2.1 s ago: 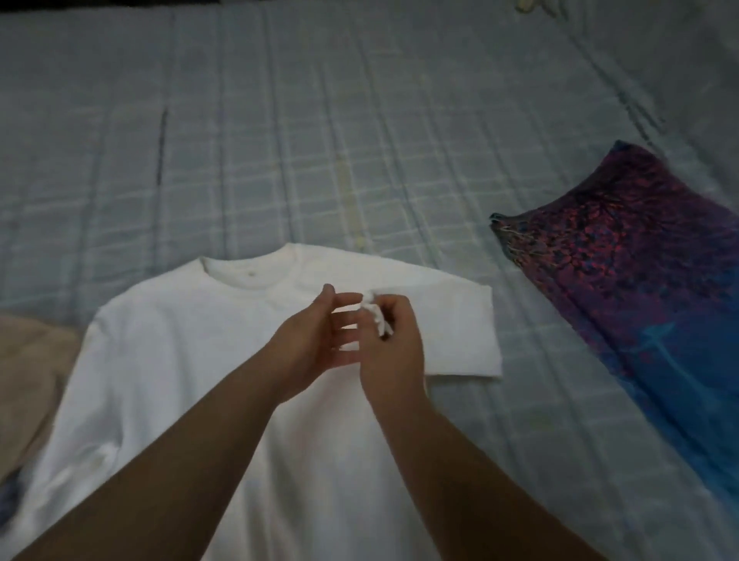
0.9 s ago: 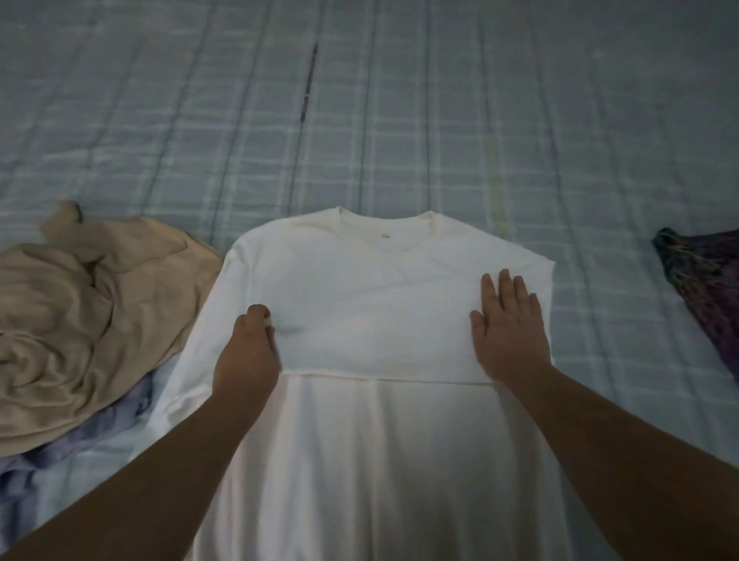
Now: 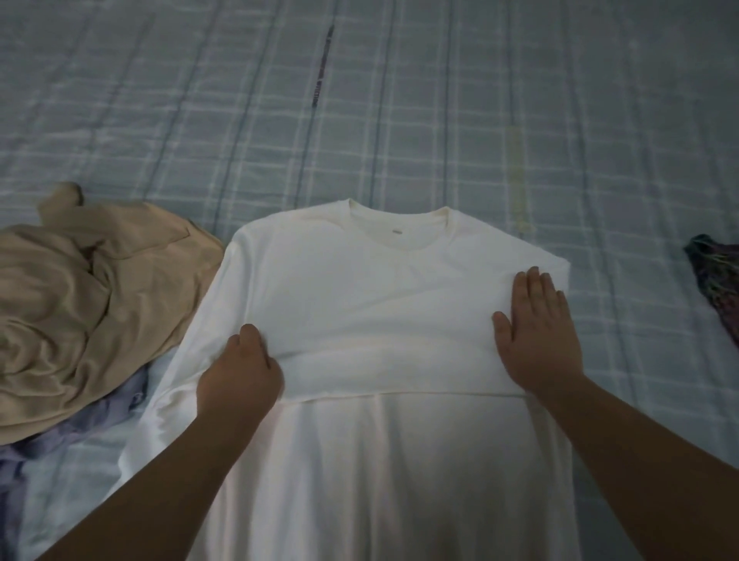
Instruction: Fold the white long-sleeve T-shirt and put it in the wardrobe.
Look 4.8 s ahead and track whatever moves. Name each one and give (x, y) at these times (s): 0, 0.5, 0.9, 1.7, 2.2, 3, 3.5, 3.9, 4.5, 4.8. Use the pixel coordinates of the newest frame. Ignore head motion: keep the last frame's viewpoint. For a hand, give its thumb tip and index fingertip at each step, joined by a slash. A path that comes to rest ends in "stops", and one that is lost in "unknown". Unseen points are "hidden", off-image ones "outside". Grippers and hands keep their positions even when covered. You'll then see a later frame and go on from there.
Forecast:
white long-sleeve T-shirt: (387, 405) (369, 419) (361, 437) (262, 514) (107, 479) outside (209, 513) (336, 468) (402, 415) (398, 407)
left hand: (259, 357)/(257, 352) (242, 358)/(238, 332) (109, 491)/(94, 452) outside outside outside outside (155, 418)/(151, 359) (334, 352)/(328, 309) (330, 348)/(322, 306)
right hand: (503, 313)/(528, 278) (433, 348)/(444, 305) (209, 432)/(200, 378) (84, 520)/(77, 462) outside outside (34, 439)/(14, 437) (334, 357)/(321, 343) (572, 349)/(552, 347) (566, 355)/(567, 356)

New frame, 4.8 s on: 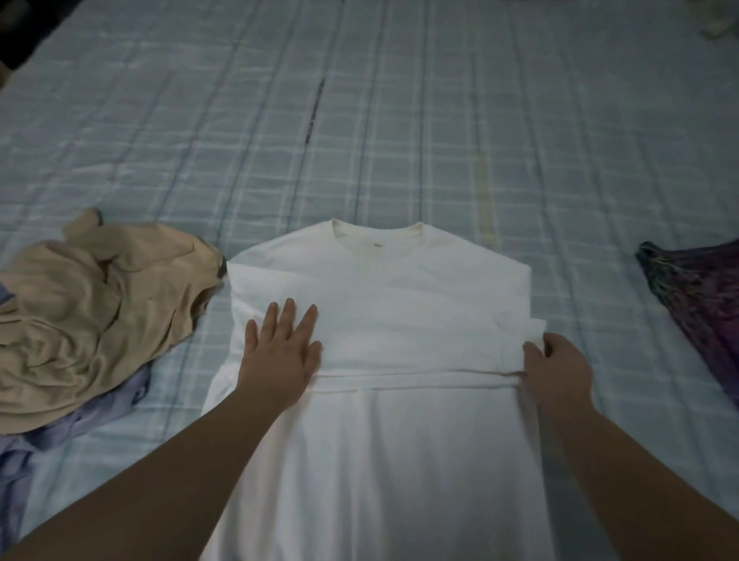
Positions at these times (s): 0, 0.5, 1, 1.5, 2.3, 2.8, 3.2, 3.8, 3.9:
white long-sleeve T-shirt: (379, 399) (373, 397) (369, 392) (372, 390) (370, 429) (370, 429) (368, 442) (369, 473) (371, 497)
left hand: (315, 342)/(310, 308) (290, 341)/(283, 305) (279, 300)/(253, 274) (270, 311)/(255, 280) (248, 477)/(238, 431) outside/(243, 527) outside outside outside
right hand: (527, 345)/(530, 348) (512, 365)/(531, 313) (470, 315)/(483, 287) (467, 325)/(489, 295) (482, 491)/(496, 441) outside/(487, 548) outside outside outside

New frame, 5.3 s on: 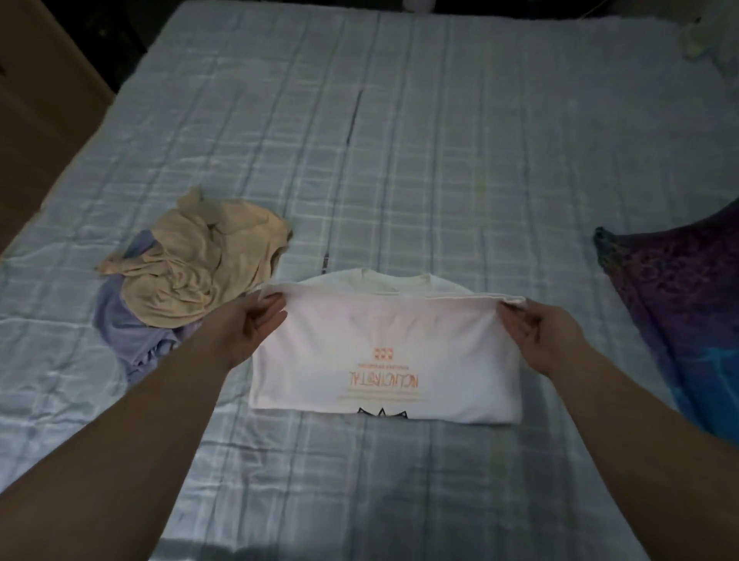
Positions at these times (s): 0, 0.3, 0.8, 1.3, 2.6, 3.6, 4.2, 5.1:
white long-sleeve T-shirt: (386, 353) (386, 339) (388, 340) (383, 339) (383, 339) (431, 354) (407, 341) (318, 336)
left hand: (267, 308)/(275, 295) (302, 286)/(302, 274) (341, 305)/(341, 282) (320, 363)/(318, 337) (445, 345)/(448, 319) (493, 325)/(519, 311) (455, 293)/(470, 290) (272, 299)/(287, 295)
right hand: (508, 307)/(506, 303) (484, 293)/(480, 283) (444, 309)/(451, 288) (437, 373)/(443, 345) (470, 369)/(484, 346) (498, 394)/(518, 379) (461, 377)/(475, 376) (277, 390)/(261, 370)

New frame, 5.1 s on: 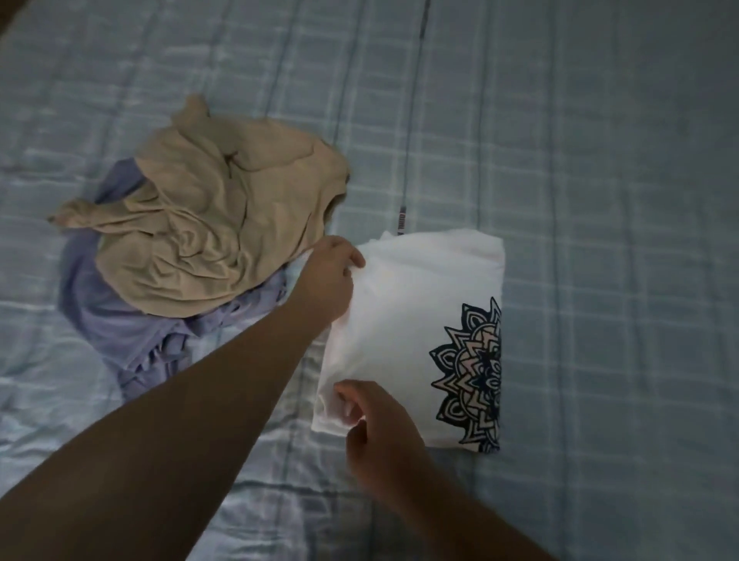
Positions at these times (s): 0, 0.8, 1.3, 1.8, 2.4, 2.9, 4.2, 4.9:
left hand: (335, 276)/(355, 271) (398, 376)/(399, 333) (402, 359)/(402, 315) (410, 262)/(409, 233) (392, 312)/(398, 273) (404, 370)/(403, 318) (333, 410)/(363, 350) (353, 303)/(359, 330)
right hand: (363, 428)/(334, 393) (432, 369)/(441, 326) (454, 353)/(454, 314) (453, 272)/(466, 238) (440, 309)/(447, 270) (439, 360)/(441, 312) (487, 438)/(469, 360) (500, 332)/(489, 338)

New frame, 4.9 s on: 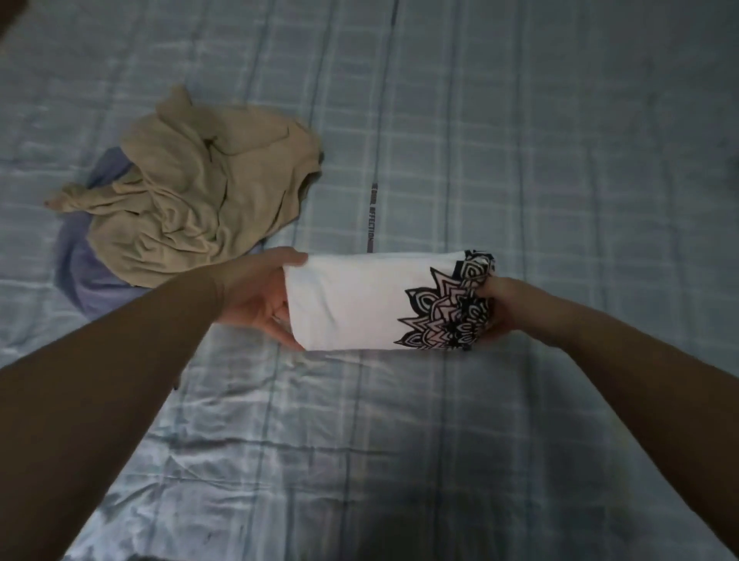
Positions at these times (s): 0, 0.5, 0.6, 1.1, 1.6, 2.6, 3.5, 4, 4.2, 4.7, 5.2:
white long-sleeve T-shirt: (387, 301) (391, 298) (391, 298) (390, 299) (383, 295) (389, 346) hidden hidden hidden hidden hidden
left hand: (314, 262)/(328, 293) (325, 290)/(316, 294) (324, 291)/(304, 286) (374, 297)/(369, 262) (332, 284)/(308, 245) (291, 341)/(290, 350) unknown
right hand: (458, 290)/(454, 300) (469, 278)/(463, 299) (472, 279)/(471, 294) (413, 293)/(423, 256) (446, 278)/(469, 242) (476, 329)/(467, 329) unknown

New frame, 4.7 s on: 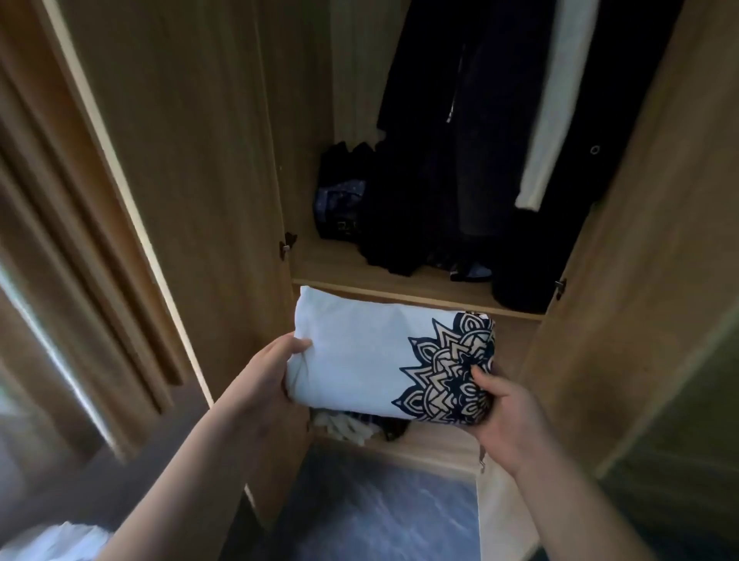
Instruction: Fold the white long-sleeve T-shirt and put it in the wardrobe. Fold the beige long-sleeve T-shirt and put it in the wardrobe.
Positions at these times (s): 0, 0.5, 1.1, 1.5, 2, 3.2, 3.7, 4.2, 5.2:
white long-sleeve T-shirt: (390, 359) (386, 264) (386, 246) (385, 238) (377, 243) (344, 229) (360, 245) hidden hidden
left hand: (310, 341)/(320, 337) (337, 272)/(344, 275) (351, 259)/(350, 260) (381, 258)/(380, 247) (383, 269)/(381, 259) (352, 246)/(355, 235) (480, 332)/(494, 310) outside outside
right hand: (467, 375)/(456, 353) (432, 288)/(422, 288) (417, 262)/(422, 273) (402, 258)/(409, 246) (392, 267)/(407, 255) (375, 255)/(382, 250) (518, 351)/(540, 327) outside unknown

